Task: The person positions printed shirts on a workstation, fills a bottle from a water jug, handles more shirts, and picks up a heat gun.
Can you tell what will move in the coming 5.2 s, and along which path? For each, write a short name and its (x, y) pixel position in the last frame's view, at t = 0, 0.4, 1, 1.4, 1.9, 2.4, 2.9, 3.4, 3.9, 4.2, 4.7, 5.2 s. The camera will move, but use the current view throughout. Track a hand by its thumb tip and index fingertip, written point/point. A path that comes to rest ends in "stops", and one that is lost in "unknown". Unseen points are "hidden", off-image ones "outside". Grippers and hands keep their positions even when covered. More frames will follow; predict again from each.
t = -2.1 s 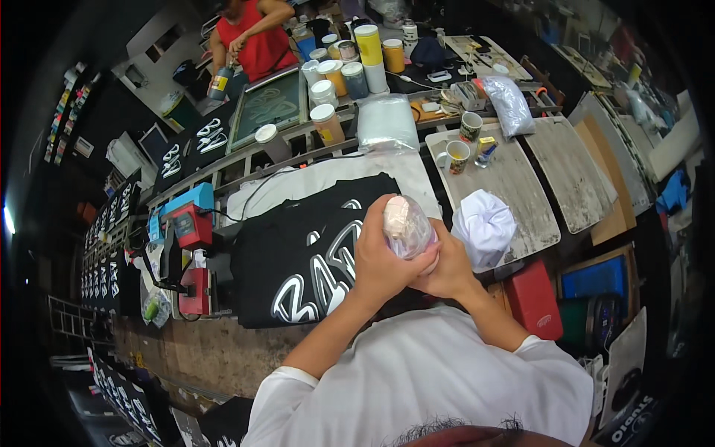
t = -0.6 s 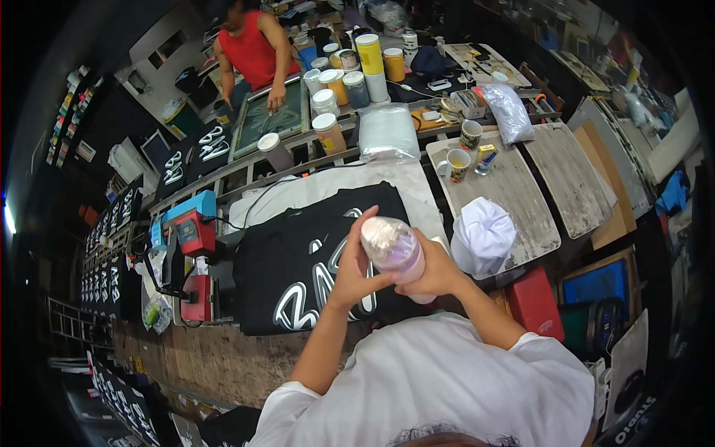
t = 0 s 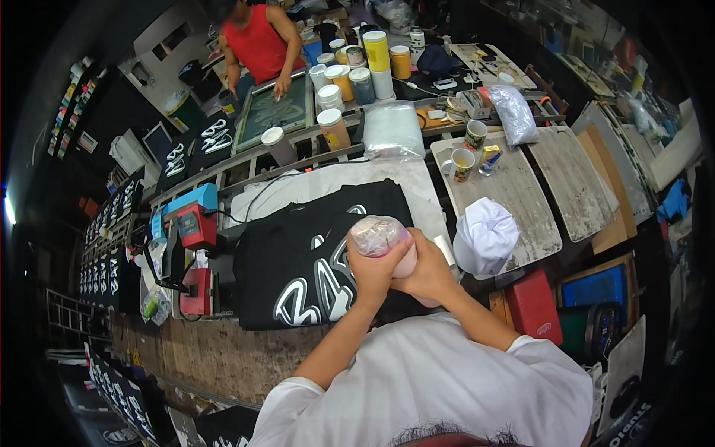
pink water bottle with plastic-wrapped lid: (391, 250) (399, 262) (397, 246) (395, 253) (403, 257) (407, 256) (408, 263) (409, 266) (419, 277) (415, 282) (403, 266) (398, 278)
left hand: (402, 239)/(366, 220) (404, 280)/(386, 214) (419, 246)/(373, 215) (406, 251)/(374, 222) (410, 245)/(379, 224) (411, 244)/(381, 226) (411, 261)/(391, 223) (405, 260)/(383, 223) (399, 293)/(401, 226) (407, 302)/(412, 235) (413, 248)/(377, 222) (403, 252)/(361, 223)
right hand: (392, 277)/(404, 231) (399, 296)/(398, 243) (393, 272)/(409, 228) (394, 277)/(406, 233) (395, 280)/(409, 237) (400, 279)/(414, 237) (397, 287)/(404, 238) (402, 294)/(398, 243) (423, 301)/(403, 251) (419, 306)/(398, 258) (395, 285)/(400, 236) (400, 276)/(399, 234)

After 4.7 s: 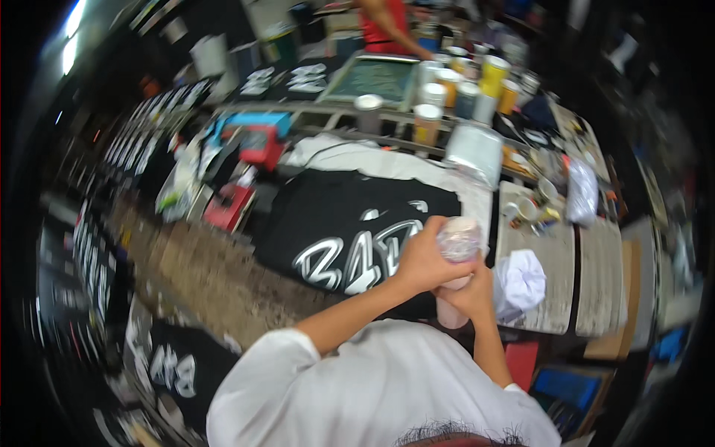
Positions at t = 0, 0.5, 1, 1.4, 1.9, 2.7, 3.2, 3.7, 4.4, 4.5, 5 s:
pink water bottle with plastic-wrapped lid: (456, 272) (440, 282) (429, 278) (452, 269) (473, 273) (450, 276) (514, 216) (500, 227) stops
left hand: (472, 261)/(451, 223) (461, 260)/(437, 216) (451, 259)/(431, 205) (470, 269)/(445, 206) (480, 275)/(484, 231) (466, 258)/(461, 213) (395, 248)/(396, 263) (385, 250)/(387, 255) (487, 394)/(476, 408) (483, 379)/(456, 402) (432, 374)/(419, 394)
right hand: (435, 286)/(461, 245) (439, 280)/(457, 244) (427, 281)/(439, 245) (451, 291)/(459, 255) (458, 306)/(458, 254) (452, 284)/(453, 243) (498, 218)/(526, 203) (501, 238)/(527, 224) (469, 127)/(468, 116) (459, 119)/(460, 107) (399, 151)/(408, 116)

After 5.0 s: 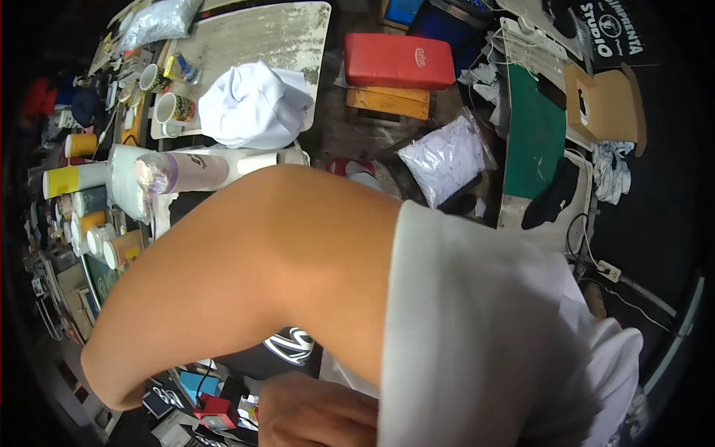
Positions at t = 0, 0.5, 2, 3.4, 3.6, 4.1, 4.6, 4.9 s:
black shirt with white BAD print: (447, 408) (447, 408) (447, 408) (447, 408) (447, 408) (447, 408) (461, 402) outside
left hand: outside outside/(367, 436) (317, 231)/(313, 222) (365, 351)/(374, 334) (389, 362)/(397, 349) (436, 383)/(440, 378) (489, 354)/(492, 347) (476, 402)/(471, 403)
right hand: (149, 393)/(119, 380) (134, 344)/(130, 322) (243, 225)/(246, 220) (267, 350)/(256, 362) (212, 355)/(190, 353) (290, 375)/(282, 374) (361, 415)/(360, 411) (392, 424)/(392, 420)

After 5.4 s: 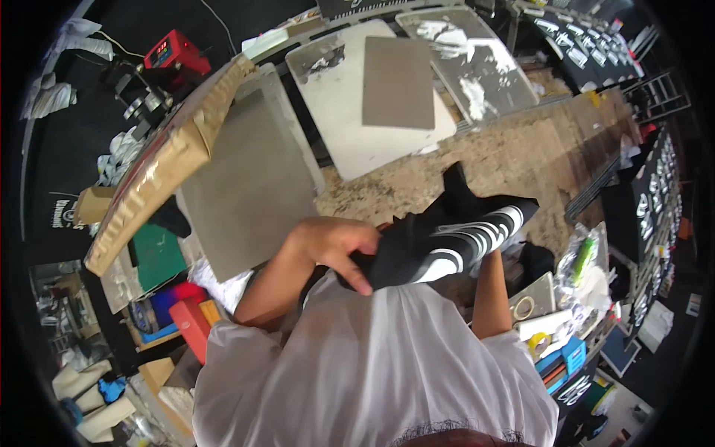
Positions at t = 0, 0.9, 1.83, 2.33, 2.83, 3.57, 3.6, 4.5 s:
black shirt with white BAD print: (452, 237) (315, 279) (210, 266) (233, 244) (245, 204) (285, 204) (285, 207) (237, 196)
left hand: (359, 295)/(360, 268) (302, 299)/(295, 284) (155, 290)/(149, 287) (167, 262)/(164, 258) (163, 192)/(160, 186) (191, 156)/(199, 156) (192, 159)/(199, 159) (209, 271)/(212, 263)
right hand: (485, 203)/(484, 196) (304, 285)/(302, 273) (302, 164)/(301, 151) (335, 153)/(327, 144) (307, 86)/(306, 82) (308, 78)/(313, 76) (306, 80)/(312, 77) (352, 194)/(341, 190)

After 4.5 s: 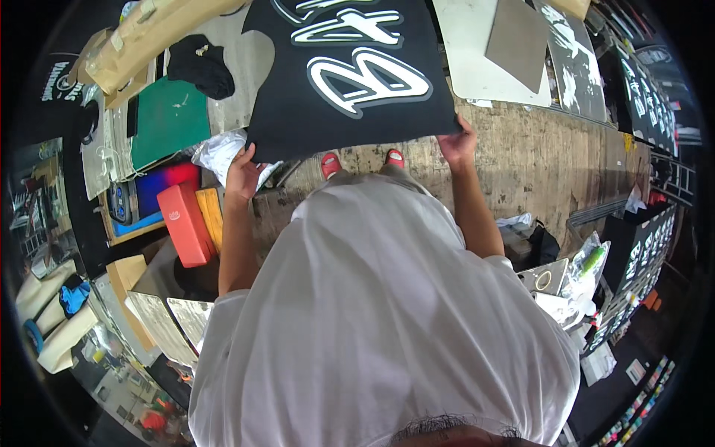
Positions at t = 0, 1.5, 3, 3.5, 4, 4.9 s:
left hand: (251, 142)/(257, 134) (320, 235)/(323, 235) (266, 168)/(281, 168) (245, 132)/(250, 128) (249, 144)/(252, 146) (244, 149)/(245, 152)
right hand: (461, 112)/(448, 103) outside (459, 71)/(461, 76) (454, 122)/(422, 120) (462, 144)/(454, 135) (449, 182)/(445, 183)

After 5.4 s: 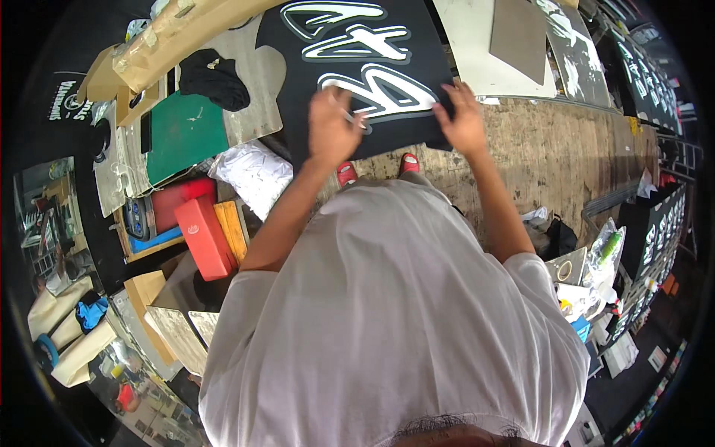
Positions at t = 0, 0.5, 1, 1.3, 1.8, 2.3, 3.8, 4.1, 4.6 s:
black shirt with white BAD print: (357, 61) (362, 63) (357, 59) (356, 57) (355, 56) (373, 65) (364, 67) stops
left hand: (363, 113)/(350, 92) (322, 60)/(289, 42) (379, 93)/(364, 70) (380, 94)/(363, 72) (380, 94)/(362, 65) (341, 27)/(315, 8) (311, 128)/(281, 103) (283, 124)/(295, 127) (338, 199)/(354, 183)
right hand: (439, 101)/(449, 84) (422, 90)/(435, 67) (423, 91)/(435, 68) (423, 91)/(435, 69) (422, 92)/(435, 69) (413, 96)/(435, 67) (421, 110)/(440, 89) (456, 158)/(459, 162) (429, 198)/(432, 202)

